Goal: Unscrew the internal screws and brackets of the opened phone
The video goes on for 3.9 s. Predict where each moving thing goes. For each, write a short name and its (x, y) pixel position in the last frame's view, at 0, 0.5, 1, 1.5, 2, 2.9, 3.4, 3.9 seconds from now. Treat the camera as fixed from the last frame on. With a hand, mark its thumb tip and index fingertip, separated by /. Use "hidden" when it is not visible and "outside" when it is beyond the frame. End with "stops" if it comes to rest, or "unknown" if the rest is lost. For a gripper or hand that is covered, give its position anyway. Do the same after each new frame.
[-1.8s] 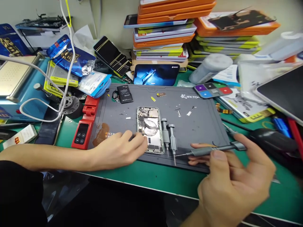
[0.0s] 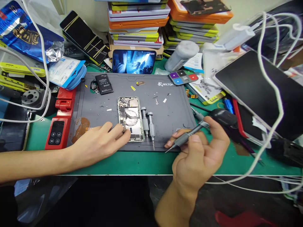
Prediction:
gray precision screwdriver: (187, 137) (186, 136) (190, 138) (158, 143) (131, 139) stops
left hand: (111, 134)/(124, 130) (111, 136)/(123, 132) (116, 147)/(126, 136) (117, 149)/(125, 136) (119, 150)/(123, 138) stops
right hand: (191, 135)/(205, 119) (190, 135)/(204, 119) (192, 137)/(203, 121) (152, 140)/(145, 128) (131, 132)/(127, 129) stops

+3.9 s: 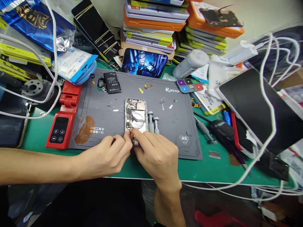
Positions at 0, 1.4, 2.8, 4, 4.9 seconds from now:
gray precision screwdriver: (135, 142) (206, 140) (179, 138) (169, 131) (141, 126)
left hand: (123, 152)/(126, 140) (121, 149)/(130, 137) (122, 152)/(133, 143) (121, 151)/(132, 142) (124, 152)/(131, 141)
right hand: (138, 135)/(132, 132) (199, 140)/(223, 118) (165, 138)/(207, 127) (155, 127)/(158, 129) (147, 131)/(151, 123)

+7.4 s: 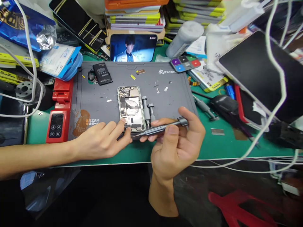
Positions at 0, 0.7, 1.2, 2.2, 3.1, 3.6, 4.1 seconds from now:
gray precision screwdriver: (160, 129) (162, 130) (162, 130) (161, 130) (173, 128) (147, 122) (140, 119)
left hand: (123, 136)/(127, 130) (128, 141)/(128, 129) (128, 139)/(127, 129) (128, 141)/(128, 129) (127, 141)/(128, 129) (124, 139)/(124, 132) (125, 139)/(124, 132)
right hand: (171, 128)/(181, 111) (171, 128)/(182, 112) (170, 129)/(183, 113) (169, 129)/(180, 112) (181, 129)/(200, 110) (141, 126)/(157, 110) (141, 124)/(149, 105)

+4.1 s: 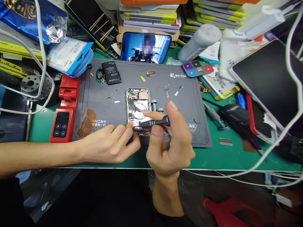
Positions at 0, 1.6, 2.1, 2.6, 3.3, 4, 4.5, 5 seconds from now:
gray precision screwdriver: (154, 123) (222, 128) (166, 115) (165, 116) stops
gray precision screwdriver: (154, 106) (154, 106) (154, 106) (153, 116) (115, 118) (116, 104) (181, 130) (182, 134)
left hand: (132, 142)/(131, 134) (127, 139)/(130, 134) (127, 139)/(133, 134) (128, 141)/(131, 134) (128, 144)/(125, 139) (128, 144)/(127, 135) (131, 141)/(133, 130) (134, 141)/(135, 129)
right hand: (153, 128)/(173, 110) (163, 124)/(167, 105) (168, 110)/(165, 109) (151, 109)/(154, 111) (125, 123)/(115, 111) (130, 111)/(125, 94) (179, 127)/(212, 104) (171, 133)/(203, 112)

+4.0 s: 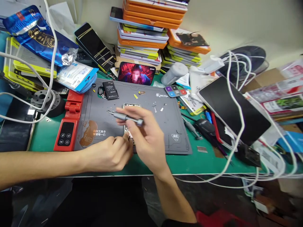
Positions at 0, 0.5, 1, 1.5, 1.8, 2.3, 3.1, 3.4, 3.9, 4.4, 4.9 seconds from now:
gray precision screwdriver: (126, 118) (167, 139) (166, 141) (164, 141) (165, 140) (165, 140) (166, 141) (167, 142) (168, 142) (166, 141) (165, 141)
left hand: (127, 152)/(126, 143) (129, 149)/(131, 139) (132, 149)/(133, 138) (132, 149)/(133, 139) (132, 150)/(133, 139) (133, 150)/(133, 139) (131, 150)/(132, 140) (135, 152)/(133, 140) stops
right hand: (131, 123)/(128, 110) (168, 136)/(188, 120) (162, 142)/(183, 125) (161, 141)/(181, 125) (162, 140)/(182, 125) (162, 140)/(180, 125) (161, 142)/(185, 127) stops

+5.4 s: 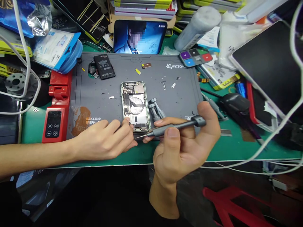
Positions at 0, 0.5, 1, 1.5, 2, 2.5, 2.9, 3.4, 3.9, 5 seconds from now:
gray precision screwdriver: (172, 128) (171, 120) (143, 105) (136, 105) (131, 109) (131, 107) (131, 110) (118, 102) (111, 97) (132, 121)
left hand: (133, 142)/(130, 127) (132, 148)/(130, 130) (132, 150)/(127, 130) (134, 150)/(126, 131) (133, 149)/(127, 130) (132, 148)/(127, 130) (132, 148)/(126, 131) (131, 146)/(127, 129) (130, 145)/(123, 131) (127, 141)/(123, 132)
right hand: (168, 128)/(204, 104) (148, 124)/(211, 103) (130, 114)/(150, 84) (133, 115)/(142, 84) (138, 110)/(133, 86) (139, 111)/(133, 89) (138, 113)/(131, 91) unknown

